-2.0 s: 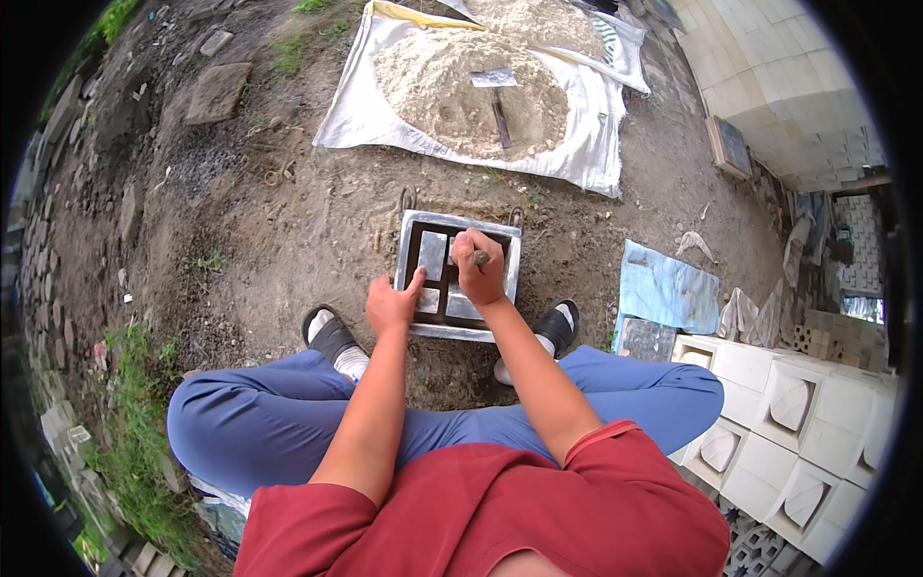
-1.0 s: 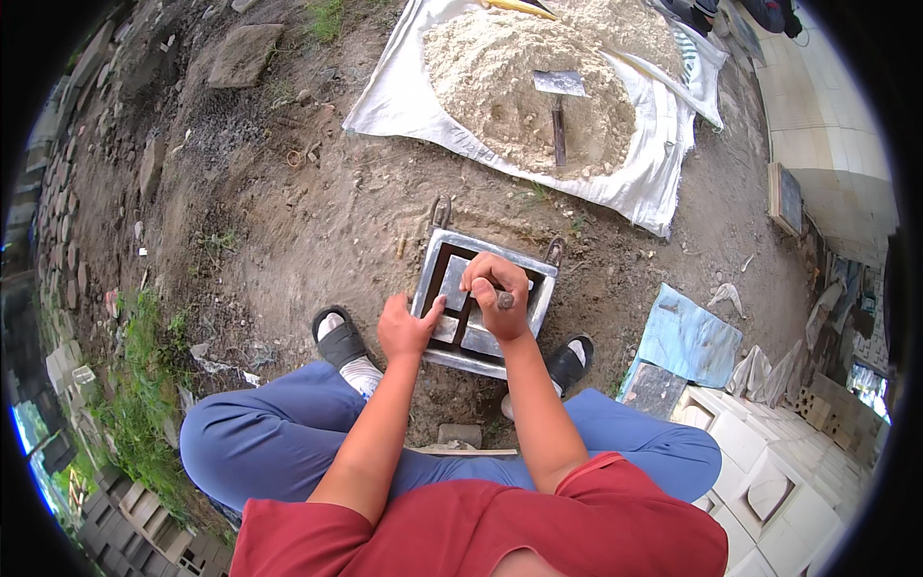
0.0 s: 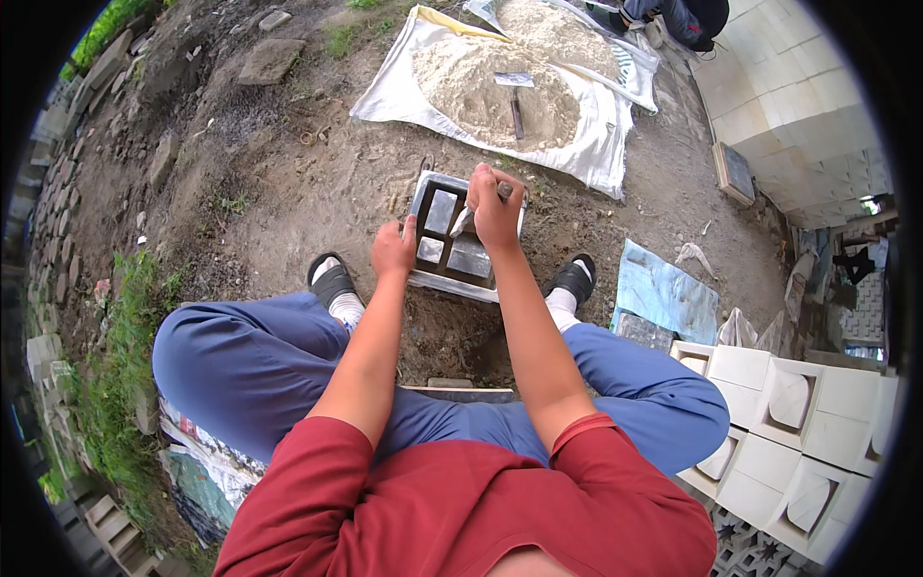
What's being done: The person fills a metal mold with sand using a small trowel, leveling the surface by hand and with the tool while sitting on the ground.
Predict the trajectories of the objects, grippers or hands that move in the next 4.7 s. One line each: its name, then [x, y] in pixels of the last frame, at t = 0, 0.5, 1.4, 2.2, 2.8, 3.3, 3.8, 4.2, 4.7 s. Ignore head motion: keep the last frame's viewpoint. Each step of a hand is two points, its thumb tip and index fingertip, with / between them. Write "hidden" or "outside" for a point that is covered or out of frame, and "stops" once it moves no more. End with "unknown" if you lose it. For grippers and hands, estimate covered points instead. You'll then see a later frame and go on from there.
small wooden-handled trowel: [482, 208] [461, 219] [464, 224] [463, 247] [463, 251] [464, 248] [461, 250] [492, 228] [468, 245]
left hand: [412, 217]/[400, 232] [416, 220]/[402, 233] [416, 223]/[401, 241] [404, 219]/[405, 231] [402, 222]/[402, 235] [406, 224]/[403, 239] [396, 220]/[401, 233] [392, 229]/[401, 234] [382, 232]/[418, 227]
right hand: [479, 166]/[482, 200] [444, 193]/[452, 215] [443, 199]/[452, 222] [443, 223]/[449, 244] [440, 227]/[448, 249] [445, 224]/[449, 247] [441, 225]/[448, 249] [496, 210]/[484, 229] [477, 245]/[472, 258]

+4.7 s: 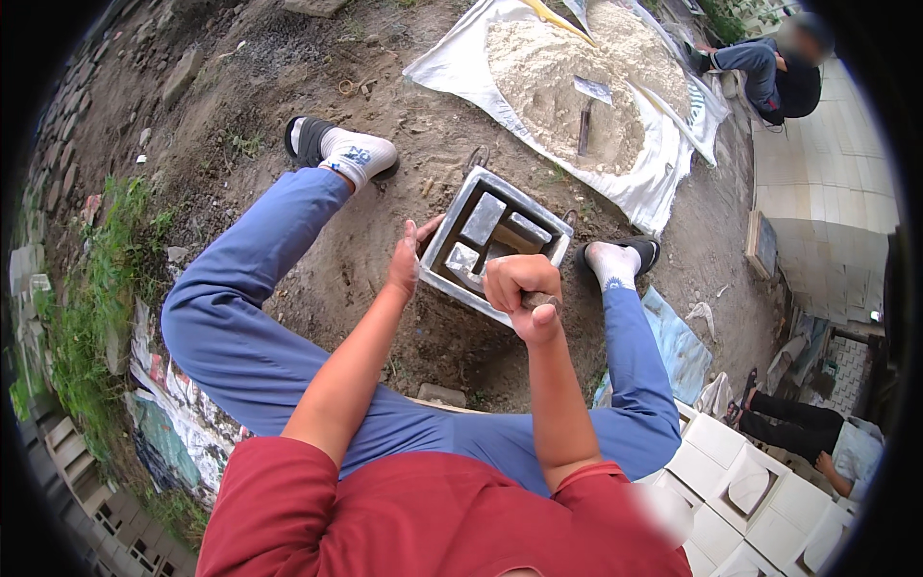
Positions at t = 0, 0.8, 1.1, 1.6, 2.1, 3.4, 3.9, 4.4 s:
small wooden-handled trowel: [528, 299] [471, 278] [464, 278] [479, 271] [493, 284] [524, 304] [529, 310] [503, 302]
left hand: [407, 218]/[446, 219] [393, 229]/[441, 228] [395, 230]/[442, 231] [392, 229]/[438, 229] [394, 227]/[436, 227] [433, 233]/[434, 225] stops
right hand: [550, 319]/[521, 303] [467, 283]/[469, 285] [460, 284]/[466, 284] [476, 268]/[475, 281] [487, 282]/[486, 287] [529, 300]/[515, 307] [528, 311]/[519, 313] [497, 302]/[497, 306]

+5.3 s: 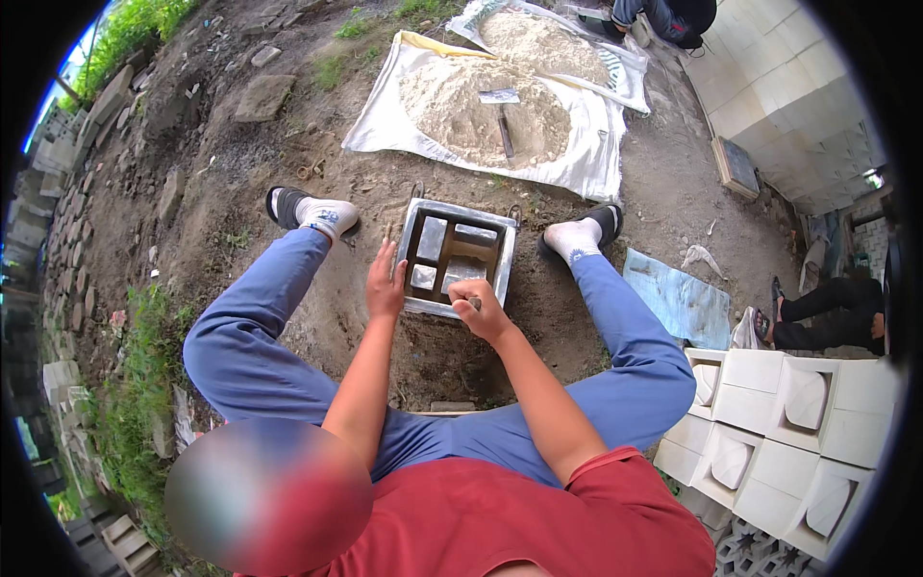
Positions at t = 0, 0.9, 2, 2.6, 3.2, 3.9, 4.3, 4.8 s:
small wooden-handled trowel: [473, 301] [489, 295] [532, 297] [555, 286] [613, 307] [577, 307] [557, 313] [547, 317]
left hand: [405, 262]/[393, 242] [420, 259]/[400, 234] [410, 247]/[397, 225] [429, 259]/[402, 233] [460, 274]/[455, 243] [415, 293]/[390, 271] [438, 348]/[415, 325] [427, 336]/[417, 333]
right hand: [453, 298]/[471, 306] [471, 288]/[482, 300] [588, 249]/[547, 281] [609, 240]/[595, 287] [634, 276]/[621, 310] [582, 267]/[576, 300] [566, 269]/[562, 305] [558, 274]/[555, 308]

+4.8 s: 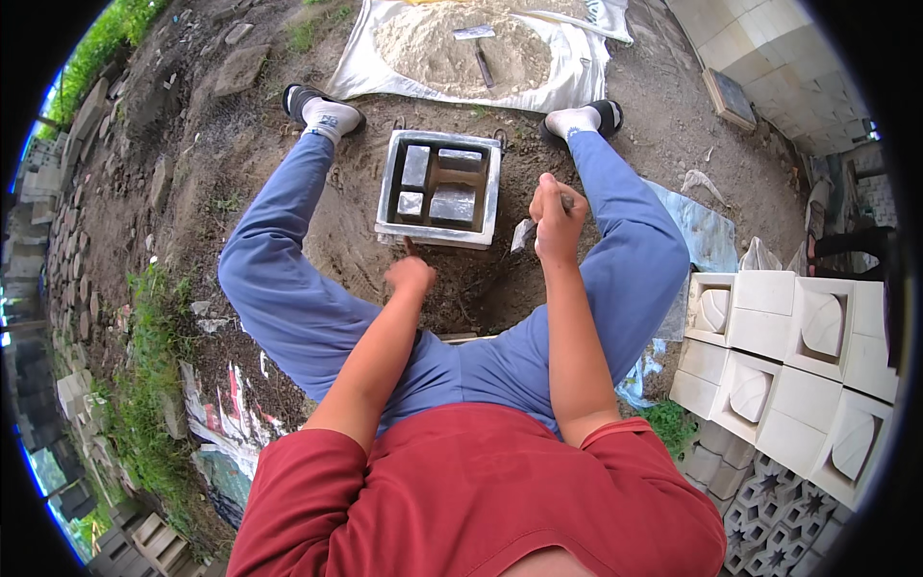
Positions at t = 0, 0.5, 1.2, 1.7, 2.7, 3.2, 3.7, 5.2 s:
small wooden-handled trowel: [538, 221] [527, 207] [492, 185] [487, 192] [494, 159] [493, 138] [492, 140] [493, 148]
left hand: [424, 269]/[414, 268] [428, 260]/[416, 262] [439, 195]/[409, 158] [450, 206]/[411, 162] stops
right hand: [544, 176]/[545, 212] [542, 163]/[542, 201] [495, 146]/[501, 182] [496, 154]/[493, 187] [506, 120]/[504, 152] [496, 100]/[499, 129] [497, 101]/[499, 130] [496, 112]/[494, 142]

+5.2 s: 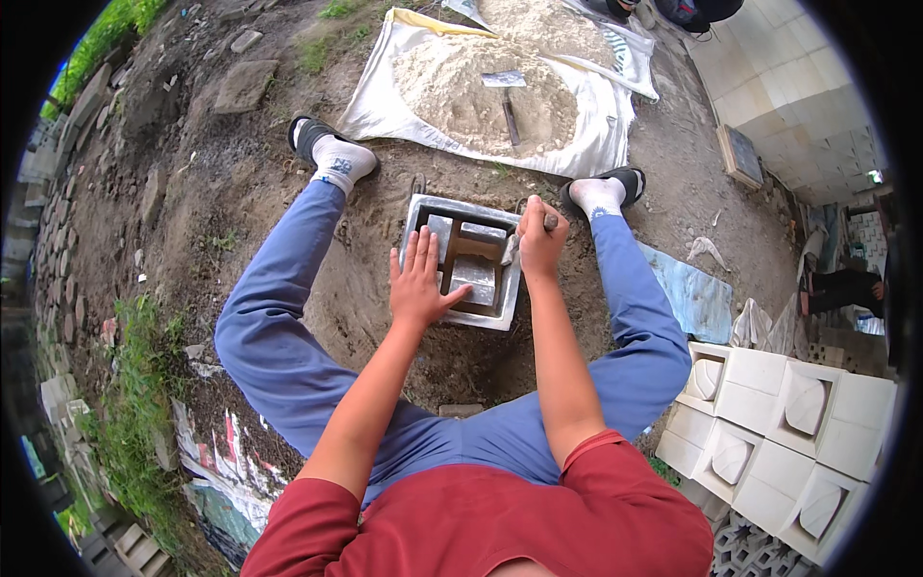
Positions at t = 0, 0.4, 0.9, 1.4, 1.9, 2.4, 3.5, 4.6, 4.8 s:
small wooden-handled trowel: [526, 237] [526, 239] [531, 238] [527, 230] [530, 223] [528, 233] [521, 262] [514, 255] [514, 249]
right hand: [534, 196]/[528, 229] [537, 198]/[530, 228] [546, 198]/[542, 230] [536, 194]/[529, 225] [539, 187]/[534, 218] [538, 196]/[531, 229] [525, 226]/[526, 258] [508, 235]/[507, 261] [511, 230]/[507, 259]

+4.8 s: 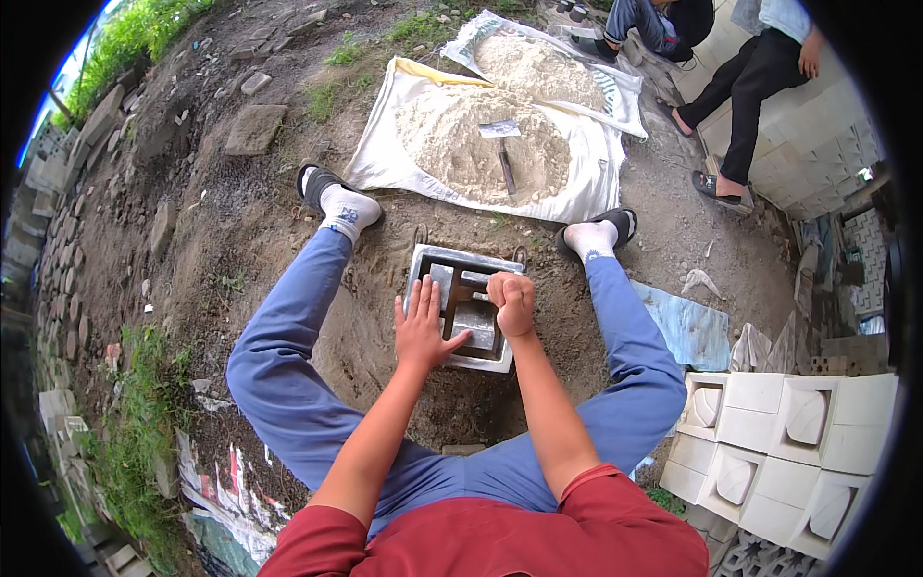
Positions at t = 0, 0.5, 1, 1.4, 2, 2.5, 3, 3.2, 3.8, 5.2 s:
small wooden-handled trowel: [511, 294] [510, 293] [512, 289] [509, 286] [518, 285] [509, 285] [496, 277] [493, 282] [488, 283] [491, 276]
right hand: [507, 277]/[505, 303] [509, 274]/[506, 300] [509, 269]/[508, 297] [507, 269]/[504, 294] [517, 270]/[514, 295] [508, 270]/[506, 294] [489, 256]/[489, 282] [484, 264]/[486, 286] [477, 266]/[480, 289] [486, 259]/[487, 286]

